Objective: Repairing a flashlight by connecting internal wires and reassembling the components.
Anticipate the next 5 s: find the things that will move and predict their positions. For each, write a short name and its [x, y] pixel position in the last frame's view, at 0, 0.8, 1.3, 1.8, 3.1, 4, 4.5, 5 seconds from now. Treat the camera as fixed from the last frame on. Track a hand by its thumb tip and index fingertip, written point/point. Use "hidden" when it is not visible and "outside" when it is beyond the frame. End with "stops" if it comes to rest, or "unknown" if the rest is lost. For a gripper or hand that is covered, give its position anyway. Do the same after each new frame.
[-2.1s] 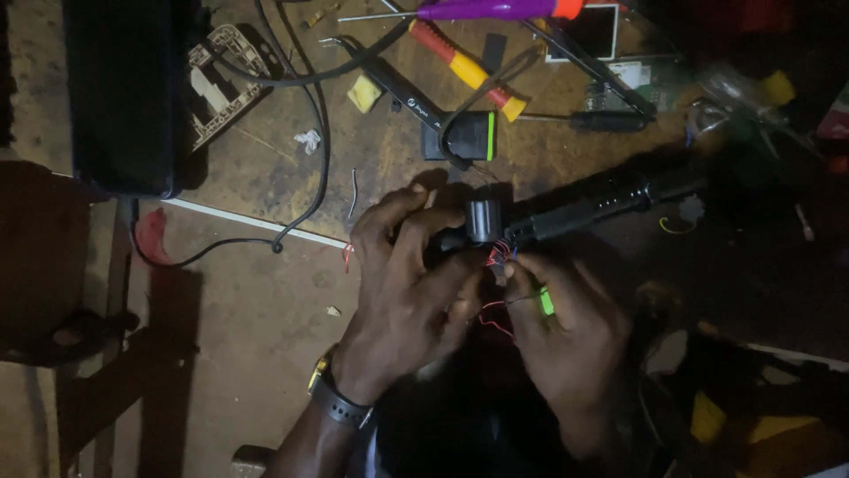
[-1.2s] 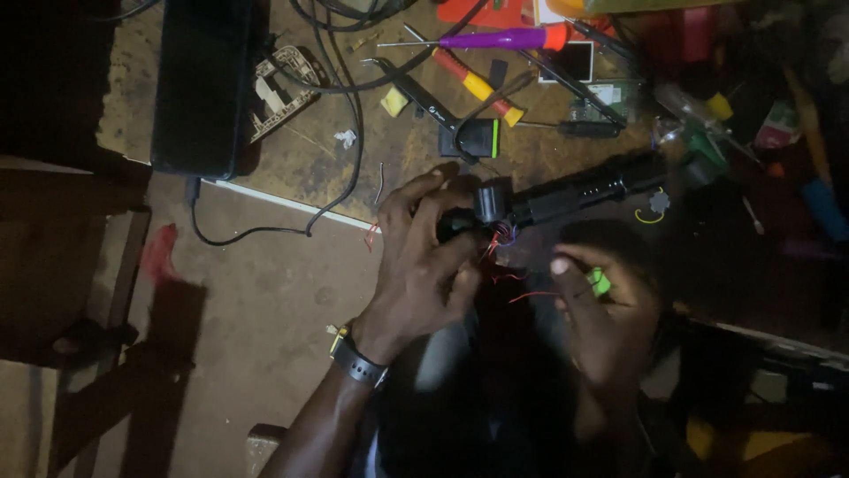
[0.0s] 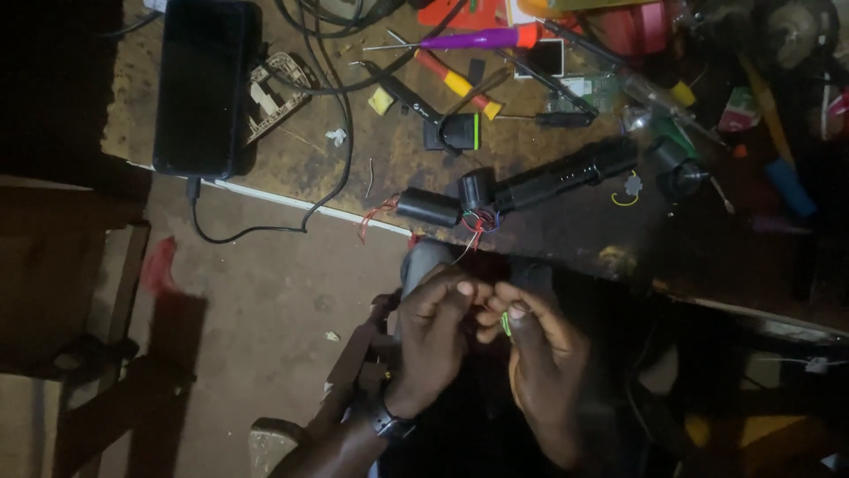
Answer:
small green battery with wire leads: [507, 323] [528, 319] [488, 327] [467, 324] hidden hidden hidden hidden
left hand: [466, 282]/[491, 297] [502, 319]/[524, 298] [475, 287]/[490, 281] [469, 278]/[479, 263] [460, 241]/[464, 232] [465, 242]/[463, 235] stops
right hand: [516, 310]/[503, 291] [556, 303]/[538, 286] [521, 311]/[530, 273] [510, 313]/[530, 270] [494, 260]/[498, 249] stops

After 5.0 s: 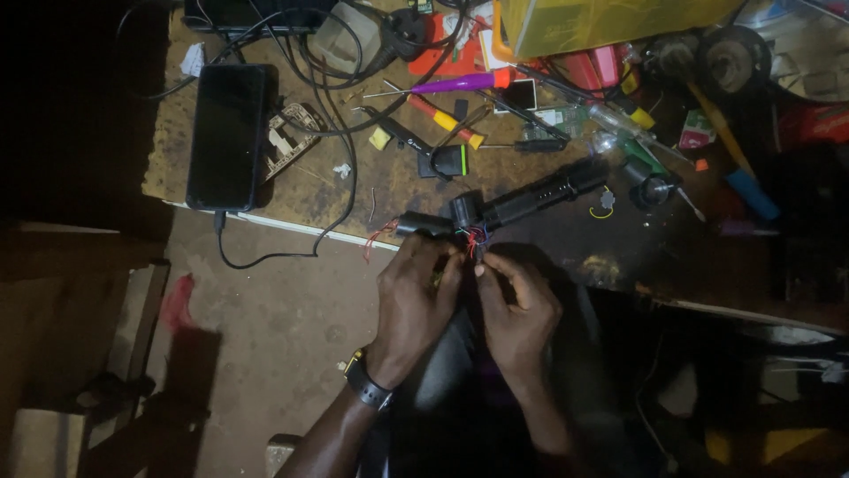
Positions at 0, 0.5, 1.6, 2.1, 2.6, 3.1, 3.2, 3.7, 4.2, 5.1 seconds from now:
left hand: [461, 256]/[458, 252] [460, 254]/[458, 253] [463, 256]/[459, 255] [461, 258]/[460, 251] [462, 258]/[459, 252] [462, 258]/[458, 253] [462, 256]/[459, 250] [464, 257]/[459, 252] [464, 296]/[467, 296] [492, 318]/[497, 327]
right hand: [482, 266]/[485, 257] [480, 267]/[485, 258] [481, 265]/[485, 256] [480, 265]/[486, 256] [479, 265]/[484, 256] [482, 264]/[485, 256] [481, 265]/[485, 257] [479, 267]/[483, 258] [497, 299]/[499, 275] [533, 335]/[524, 309]

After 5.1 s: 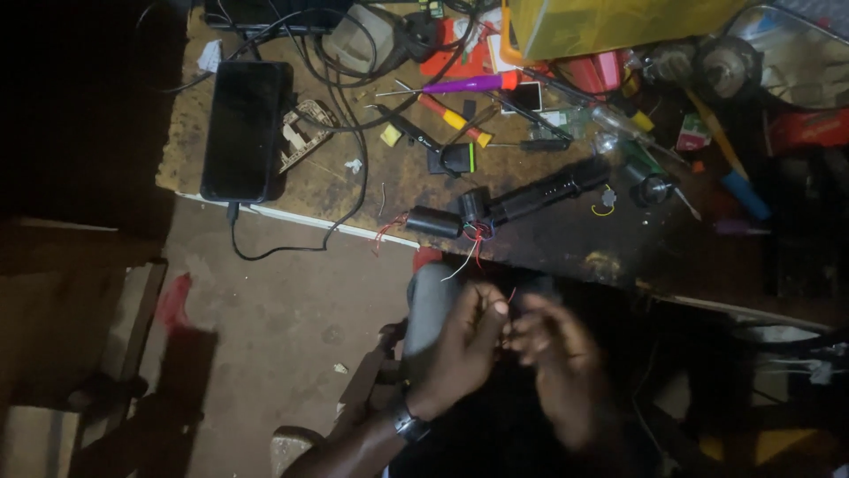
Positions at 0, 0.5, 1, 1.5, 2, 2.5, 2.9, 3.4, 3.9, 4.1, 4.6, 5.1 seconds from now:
small green battery with wire leads: hidden [502, 325] [520, 331] [549, 316] [525, 259] [505, 192] [511, 188] [507, 184] [509, 181] [504, 192] [490, 212] [494, 225]
wired black flashlight head and cylinder module assembly: [458, 218] [458, 218] [458, 218] [458, 218] [454, 204] [451, 203] [455, 200] [451, 197] [452, 196] [452, 196] [447, 202] [450, 207]
left hand: [500, 305]/[505, 313] [528, 330]/[514, 284] [537, 352]/[519, 286] [448, 266]/[458, 251] [452, 255]/[448, 219] [449, 251]/[445, 220] [458, 252]/[450, 238] stops
right hand: [538, 324]/[529, 299] [508, 343]/[527, 312] [522, 356]/[521, 333] [540, 327]/[544, 304] [491, 243]/[489, 225] [477, 195]/[471, 171] [482, 190]/[471, 167] [479, 186]/[469, 167] [480, 192]/[480, 164] [474, 205]/[471, 169] [460, 224]/[467, 191] [462, 230]/[474, 197]

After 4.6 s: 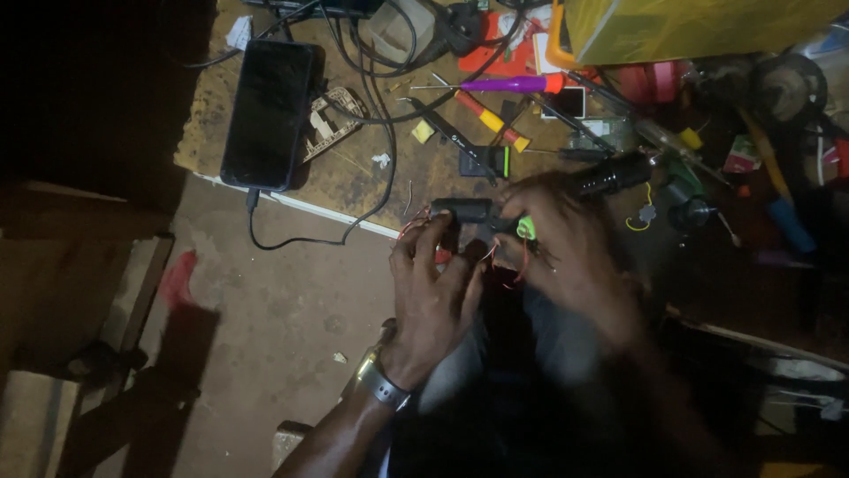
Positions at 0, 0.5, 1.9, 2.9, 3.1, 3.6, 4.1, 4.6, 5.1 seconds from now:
small green battery with wire leads: [527, 228] [529, 243] [527, 253] [524, 246] [531, 231] [539, 204] [531, 199] [526, 202] [534, 184]
left hand: [479, 267]/[479, 250] [479, 266]/[478, 250] [481, 248]/[481, 241] [467, 255]/[464, 251] [489, 268]/[474, 261] [484, 268]/[477, 266] [468, 266]/[470, 271] [466, 258]/[466, 262] [468, 258]/[463, 262]
right hand: [493, 239]/[504, 204] [493, 244]/[510, 210] [489, 248]/[494, 215] [490, 248]/[496, 214] [502, 215]/[508, 193] [503, 194]/[502, 181] [503, 197]/[492, 175] [528, 216]/[491, 184] [517, 202]/[494, 177]

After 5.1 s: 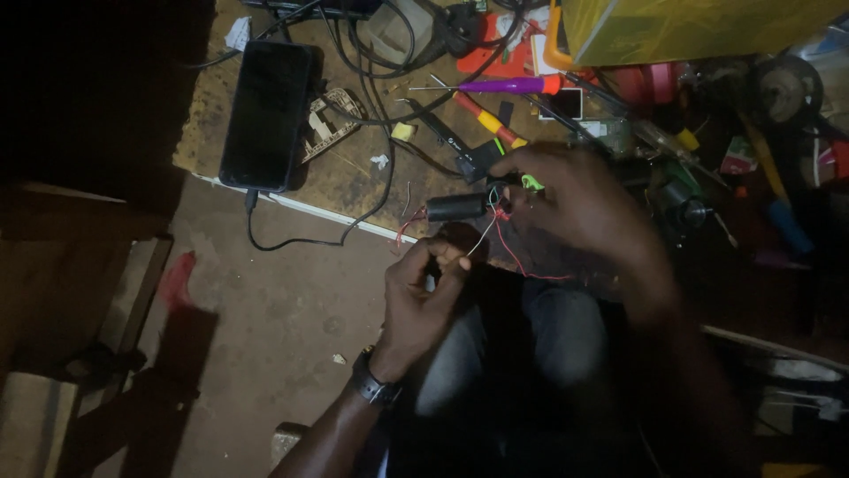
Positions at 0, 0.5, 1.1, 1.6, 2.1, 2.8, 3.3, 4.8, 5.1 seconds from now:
small green battery with wire leads: [532, 183] [536, 181] [543, 203] [541, 222] [537, 221] [549, 235] [551, 238] [534, 256] [531, 248]
wired black flashlight head and cylinder module assembly: [475, 203] [474, 202] [478, 206] [478, 206] [479, 205] [481, 215] [482, 216] [472, 220] [473, 211]
left hand: [467, 257]/[462, 261] [465, 258]/[462, 259] [487, 277]/[483, 278] [475, 268]/[474, 268] [471, 244]/[467, 219] [446, 230]/[463, 196] [443, 227]/[457, 204] [429, 223]/[447, 199] [433, 221]/[446, 200]
right hand: [515, 201]/[493, 177] [519, 194]/[493, 177] [518, 208]/[499, 183] [513, 216]/[499, 193] [511, 214]/[503, 192] [512, 224]/[510, 198] [515, 222]/[515, 201] [512, 225]/[500, 220] [517, 208]/[494, 196]

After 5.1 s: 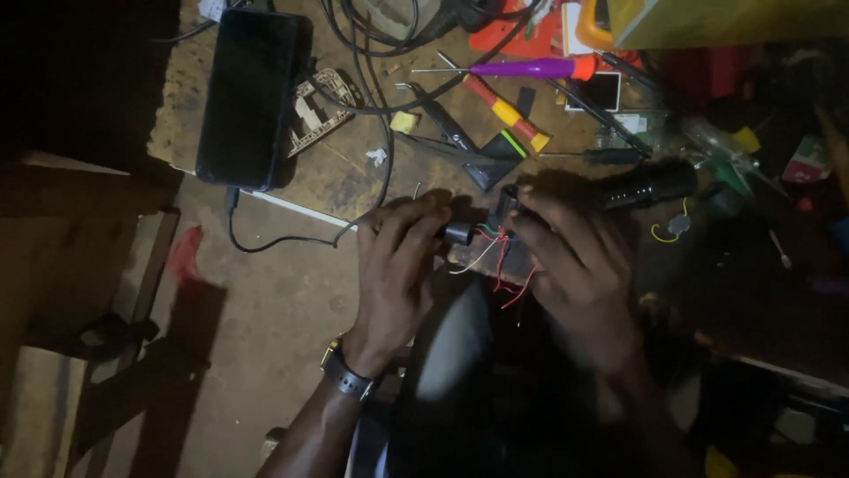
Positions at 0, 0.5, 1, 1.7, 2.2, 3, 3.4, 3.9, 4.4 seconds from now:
small green battery with wire leads: [548, 277] [544, 256] [536, 268] [550, 258] [574, 255] [581, 279] [542, 367] [474, 419] [470, 434]
left hand: [435, 237]/[450, 213] [450, 237]/[457, 205] [442, 241]/[455, 210] [444, 242]/[451, 214] [445, 244]/[444, 211] [450, 267]/[452, 244] [403, 282]/[410, 255] [449, 421]/[454, 397] [442, 411]/[460, 415]
right hand: [534, 235]/[507, 216] [502, 254]/[496, 240] [510, 238]/[500, 234] [515, 235]/[524, 214] [539, 235]/[537, 216] [543, 252]/[543, 234] [512, 354]/[515, 339] [464, 417]/[475, 389] [485, 407]/[467, 392]

